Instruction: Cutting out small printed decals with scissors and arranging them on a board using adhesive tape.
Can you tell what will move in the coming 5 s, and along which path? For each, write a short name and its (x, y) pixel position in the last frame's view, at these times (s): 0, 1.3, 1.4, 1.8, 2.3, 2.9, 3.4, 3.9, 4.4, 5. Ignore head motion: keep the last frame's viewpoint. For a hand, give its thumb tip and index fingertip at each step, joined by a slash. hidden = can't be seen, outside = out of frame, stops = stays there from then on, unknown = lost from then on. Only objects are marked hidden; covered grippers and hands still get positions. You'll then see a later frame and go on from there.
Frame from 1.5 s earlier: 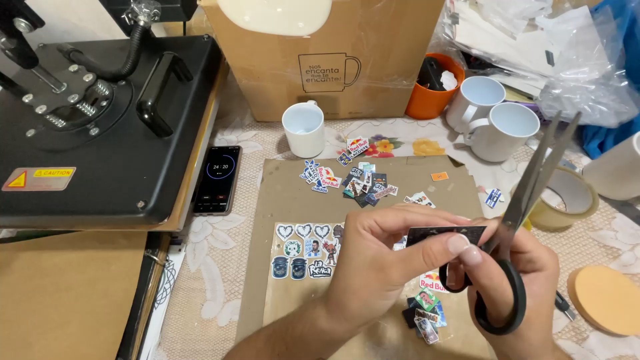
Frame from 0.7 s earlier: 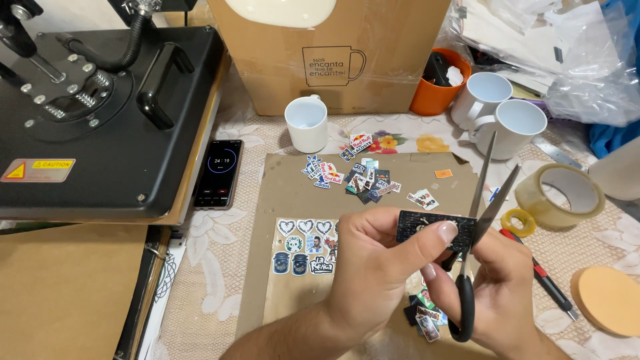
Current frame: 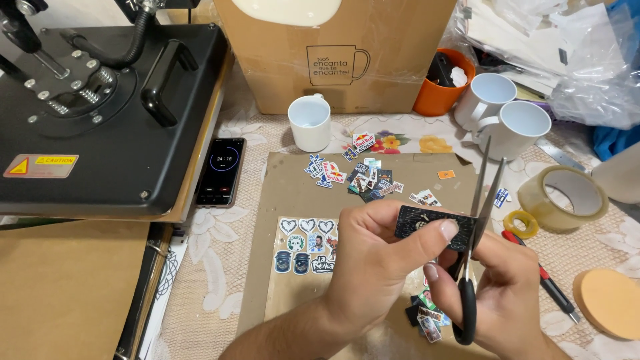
black-handled scissors: (470, 250) (458, 261) (509, 244) (537, 227) (614, 252) (497, 312) (513, 300) outside outside (518, 298)
black rectangular skull decal: (435, 227) (419, 199) (418, 199) (446, 229) (448, 268) (416, 313) (398, 290) (394, 335) stops
left hand: (451, 226)/(451, 236) (435, 212)/(440, 205) (436, 212)/(438, 211) (464, 242)/(466, 239) (457, 284)/(443, 287) (429, 320)/(425, 316) (405, 291)/(405, 289) outside/(448, 317) (381, 273)/(385, 272) (304, 204)/(301, 192)
right hand: (429, 267)/(441, 274) (420, 277)/(437, 285) (448, 268)/(459, 270) (463, 268)/(496, 254) (575, 307)/(549, 273) (443, 328)/(466, 331) (484, 322)/(486, 314) outside outside (525, 325)/(526, 296)

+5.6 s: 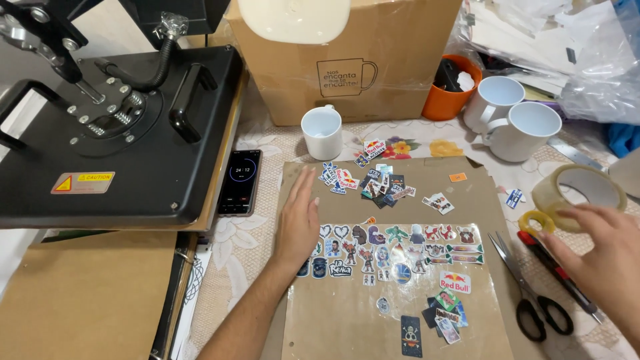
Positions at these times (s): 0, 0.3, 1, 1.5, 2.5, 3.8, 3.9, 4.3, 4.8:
wide roll of clear packing tape: (580, 197) (580, 197) (577, 188) (584, 165) (480, 231) (472, 203) (472, 203) (443, 217) (457, 229)
left hand: (312, 200)/(313, 170) (342, 155)/(294, 120) (346, 134)/(347, 124) (368, 182)/(364, 164) (409, 259)/(413, 245) (402, 217)/(407, 209) (402, 214)/(402, 211) (381, 206)/(389, 204) (405, 207)/(412, 181)
right hand: (542, 234)/(557, 213) (492, 216)/(504, 188) (580, 229)/(601, 190) (590, 205)/(603, 174) (479, 276)/(481, 270) (460, 259)/(474, 245) (461, 256)/(474, 242) (444, 276)/(456, 243) (448, 281)/(471, 252)

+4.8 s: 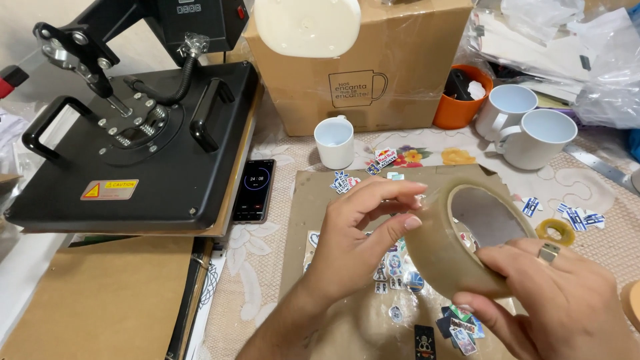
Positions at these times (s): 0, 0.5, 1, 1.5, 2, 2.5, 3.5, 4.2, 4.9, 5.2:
black-handled scissors: (546, 302) (546, 302) (546, 302) (546, 302) (546, 302) (546, 302) (546, 302) (556, 318) (497, 295) (501, 296)
wide roll of clear packing tape: (470, 240) (462, 239) (470, 236) (414, 295) (435, 332) (432, 319) (405, 320) stops
left hand: (415, 218)/(423, 191) (410, 211)/(410, 209) (373, 218)/(383, 225) (388, 235)/(395, 245) (428, 291)/(432, 300) (409, 297)/(434, 297) (427, 275)/(430, 287) (433, 262)/(434, 271) (425, 255)/(439, 263) (411, 253)/(433, 262)
right hand: (462, 294)/(486, 265) (454, 302)/(474, 265) (447, 263)/(476, 239) (393, 330)/(407, 269) (461, 347)/(469, 299) (486, 337)/(462, 264) (430, 347)/(427, 318) (568, 347)/(553, 313) (500, 329)/(510, 316) (517, 338)/(507, 314)

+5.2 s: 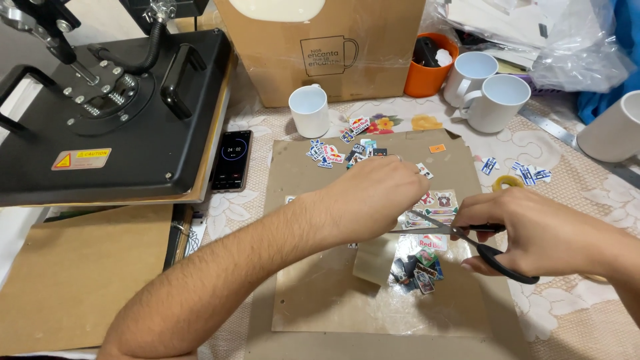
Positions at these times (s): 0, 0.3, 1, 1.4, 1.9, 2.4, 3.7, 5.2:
black-handled scissors: (456, 232) (449, 229) (441, 224) (437, 223) (445, 226) (446, 226) (435, 221) (444, 236)
wide roll of clear packing tape: (374, 260) (374, 259) (375, 260) (376, 258) (375, 258) (377, 253) (377, 246) (378, 252)
left hand: (379, 199)/(397, 205) (381, 197)/(402, 205) (387, 205)/(401, 209) (389, 199)/(404, 208) (383, 198)/(403, 208) (392, 187)/(403, 197) (344, 188)/(343, 162) (394, 211)/(394, 213)
right hand: (467, 265)/(461, 247) (456, 263)/(454, 245) (441, 263)/(441, 239) (438, 260)/(441, 241) (439, 257)/(459, 246) (440, 250)/(472, 240) (445, 241)/(446, 230) (450, 275)/(455, 253)

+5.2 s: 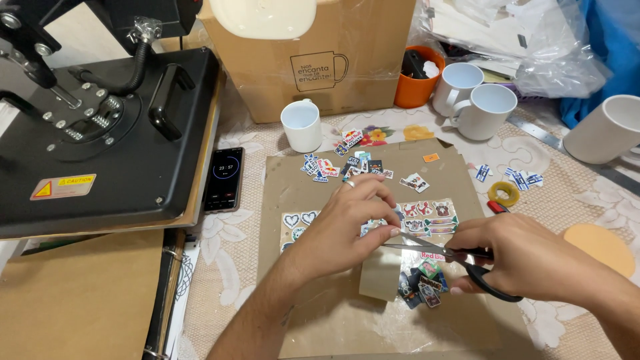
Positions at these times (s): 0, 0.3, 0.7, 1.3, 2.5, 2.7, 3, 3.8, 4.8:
black-handled scissors: (448, 252) (445, 248) (447, 249) (443, 248) (440, 245) (438, 245) (457, 233) (429, 236) (428, 238)
left hand: (396, 229)/(396, 231) (399, 231)/(398, 233) (401, 227)/(399, 230) (278, 126)/(273, 135) (392, 246)/(397, 216) (387, 241)/(394, 236) (390, 237)/(387, 237) (392, 235)/(391, 235) (296, 126)/(295, 134)
right hand: (455, 290)/(458, 267) (449, 283)/(453, 263) (452, 285)/(456, 264) (450, 278)/(459, 260) (451, 269)/(456, 257) (452, 269)/(462, 258) (492, 242)/(473, 226) (437, 271)/(450, 245) (439, 267)/(457, 245)

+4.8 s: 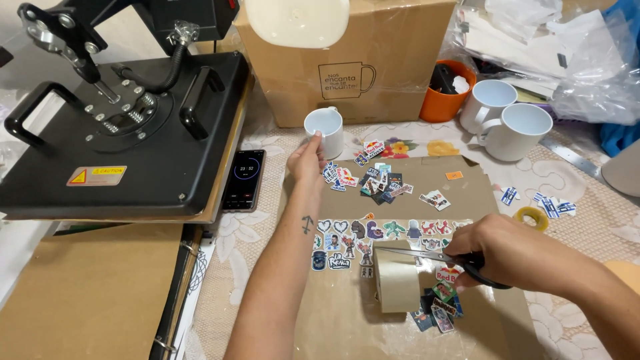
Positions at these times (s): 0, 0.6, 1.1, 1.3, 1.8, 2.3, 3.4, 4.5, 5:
black-handled scissors: (446, 258) (446, 257) (442, 255) (445, 247) (429, 282) (422, 270) (441, 242) stops
wide roll of clear packing tape: (397, 277) (397, 277) (399, 284) (398, 281) (396, 277) (394, 272) (394, 269) (393, 267) (392, 258)
left hand: (319, 132)/(318, 140) (318, 131)/(309, 153) (400, 259)/(402, 252) (400, 258)/(405, 256) (400, 247)/(400, 245) (406, 246)/(406, 251) (401, 241)/(400, 244) (402, 236)/(401, 238) (403, 203)/(396, 182)
right hand: (455, 289)/(476, 268) (457, 285)/(480, 269) (465, 267)/(473, 268) (497, 245)/(470, 244) (395, 301)/(425, 298) (387, 288)/(420, 286) (456, 280)/(451, 253) (456, 281)/(454, 254) (458, 275)/(461, 253)

